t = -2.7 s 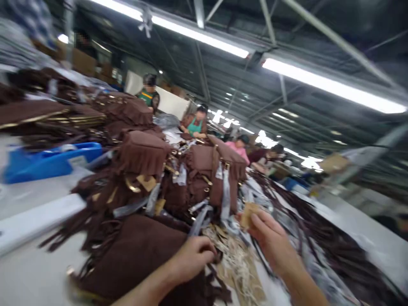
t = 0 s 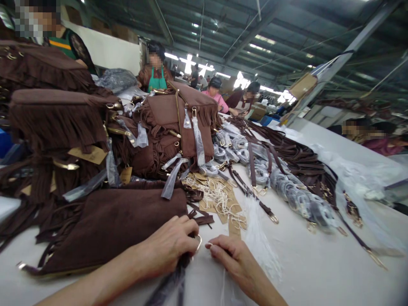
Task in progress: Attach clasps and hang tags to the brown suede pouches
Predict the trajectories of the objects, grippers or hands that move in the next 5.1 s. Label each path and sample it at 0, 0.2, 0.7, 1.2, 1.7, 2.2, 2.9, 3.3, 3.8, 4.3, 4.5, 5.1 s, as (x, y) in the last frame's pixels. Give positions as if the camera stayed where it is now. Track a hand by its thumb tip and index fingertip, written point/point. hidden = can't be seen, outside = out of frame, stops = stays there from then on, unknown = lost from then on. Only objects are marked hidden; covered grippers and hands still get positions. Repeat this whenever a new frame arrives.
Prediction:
brown paper hang tag with string: hidden hidden hidden (215, 270) (194, 232) (193, 232) (192, 230) (210, 254) (204, 246) (207, 247) stops
brown fringed suede pouch: (115, 228) (115, 228) (113, 226) (111, 226) (111, 226) (111, 225) (111, 227) (105, 227) stops
left hand: (184, 250)/(191, 260) (178, 243)/(189, 253) (182, 237)/(181, 236) (183, 235)/(179, 231) (179, 235)/(179, 232) (176, 230)/(185, 230) (190, 216)/(190, 224) (185, 204)/(187, 211) (185, 202)/(186, 207) (190, 218)/(189, 213) (187, 227)/(190, 227) (183, 213)/(184, 215)
right hand: (210, 247)/(207, 258) (207, 251)/(203, 262) (203, 242)/(207, 259) (202, 235)/(203, 251) (195, 237)/(194, 252) (195, 235)/(193, 250) (194, 240)/(191, 248) (195, 220)/(191, 228) (187, 220)/(190, 223) (190, 216)/(192, 221) (192, 216)/(196, 221) (195, 223)/(194, 224)

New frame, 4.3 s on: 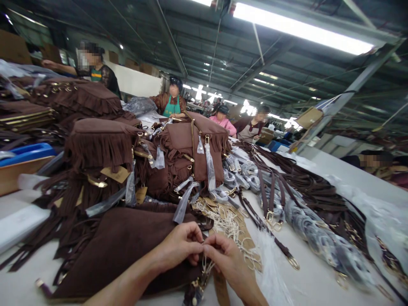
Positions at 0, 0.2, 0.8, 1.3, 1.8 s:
brown paper hang tag with string: (221, 287) (222, 288) (221, 289) (206, 284) (203, 277)
left hand: (203, 249)/(201, 243) (200, 259)/(202, 260) (197, 243)/(197, 244) (198, 255)/(206, 247) (205, 265)/(209, 249)
right hand: (202, 246)/(204, 253) (204, 247)/(208, 253) (209, 256)/(207, 257) (212, 267)/(213, 255) (208, 248)/(212, 246)

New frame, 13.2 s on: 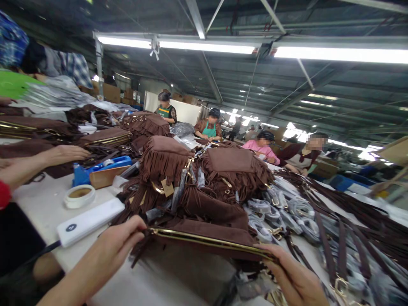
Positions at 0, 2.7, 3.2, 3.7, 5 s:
brown suede pouch with gold zipper: (201, 255) (210, 228) stops
plastic-wrapped strap with gold clasp: hidden hidden (282, 234) (260, 223) (204, 224)
right hand: (261, 266)/(252, 254) (343, 279)/(347, 296) (275, 232)/(279, 235) (259, 205)/(267, 213) (221, 200)/(223, 205)

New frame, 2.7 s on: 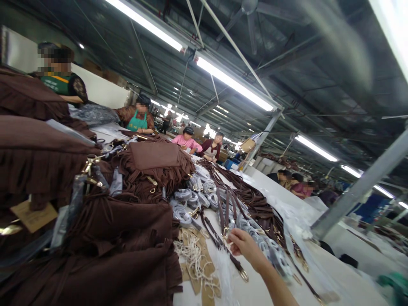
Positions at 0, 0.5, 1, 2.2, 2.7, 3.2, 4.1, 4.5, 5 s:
brown suede pouch with gold zipper: (108, 281) (108, 281) (108, 281) (108, 281) (108, 281) (108, 281) (108, 281) (108, 281) outside
plastic-wrapped strap with gold clasp: hidden (198, 217) (176, 224) (106, 255) (84, 260) (91, 260) (131, 233) (114, 304) hidden
right hand: (227, 233)/(228, 243) (193, 217)/(196, 218) (174, 206)/(182, 210) (133, 212)/(138, 217) unknown

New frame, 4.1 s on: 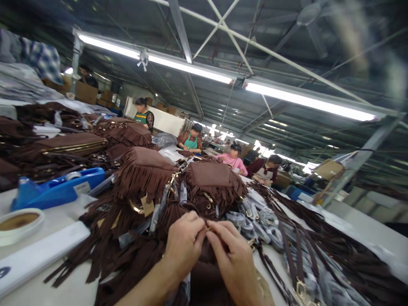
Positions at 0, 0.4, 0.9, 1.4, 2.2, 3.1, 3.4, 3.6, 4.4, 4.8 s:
brown suede pouch with gold zipper: (198, 285) (198, 285) outside outside (170, 298) (172, 297) (169, 294) (168, 289) (166, 294) (167, 295)
plastic-wrapped strap with gold clasp: (205, 234) (203, 281) hidden hidden outside outside outside outside outside outside
left hand: (203, 226)/(204, 239) (219, 241)/(218, 245) (181, 299)/outside (189, 279)/(188, 284) outside/(212, 302) outside (205, 304)/outside (205, 296)/(213, 304) (210, 287)/(213, 297) (216, 298)/(216, 303)
right hand: (213, 233)/(206, 226) (235, 215)/(231, 217) unknown

